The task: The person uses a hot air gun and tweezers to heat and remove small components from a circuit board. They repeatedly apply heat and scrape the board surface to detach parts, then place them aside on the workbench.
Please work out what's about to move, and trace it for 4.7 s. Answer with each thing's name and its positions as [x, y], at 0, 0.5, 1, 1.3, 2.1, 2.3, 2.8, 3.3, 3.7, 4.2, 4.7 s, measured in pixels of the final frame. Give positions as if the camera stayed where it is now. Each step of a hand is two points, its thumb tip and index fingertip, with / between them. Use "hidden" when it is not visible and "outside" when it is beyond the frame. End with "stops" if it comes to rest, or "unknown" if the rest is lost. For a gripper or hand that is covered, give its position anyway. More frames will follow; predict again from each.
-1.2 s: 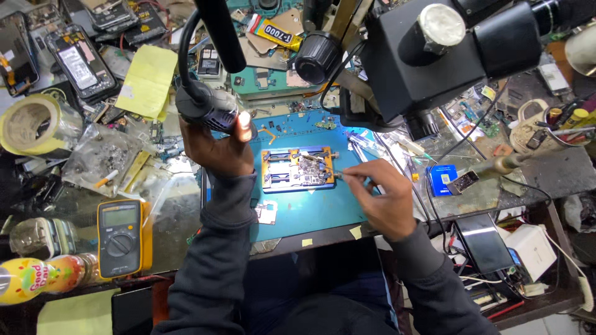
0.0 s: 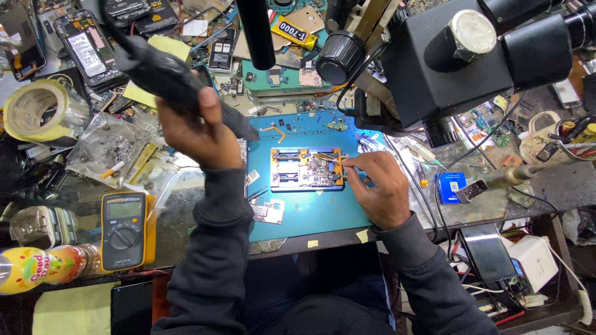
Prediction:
black hot air gun: [182, 86] [169, 92] [198, 100] [195, 100] [234, 108] [240, 109] [249, 110] [249, 109] [246, 107] [214, 98] [243, 119]
metal tweezers: [345, 163] [345, 161] [345, 159] [345, 155] [346, 159] [347, 158] [349, 157] [350, 157] [347, 158] [370, 150] [380, 171]
left hand: [210, 89]/[189, 83] [184, 91]/[170, 83] [196, 99]/[200, 89] [193, 97]/[198, 89] [245, 103]/[230, 96] [255, 100]/[237, 94] [262, 102]/[242, 94] [263, 101]/[244, 94] [260, 100]/[240, 92] [230, 92]/[218, 83] [280, 133]/[238, 110]
right hand: [350, 166]/[346, 162] [351, 161]/[346, 157] [350, 160]/[347, 156] [350, 156]/[346, 153] [351, 160]/[349, 157] [353, 160]/[351, 156] [353, 159]/[353, 155] [354, 158]/[353, 154] [351, 160]/[349, 156] [370, 150]/[368, 144] [380, 176]/[374, 169]

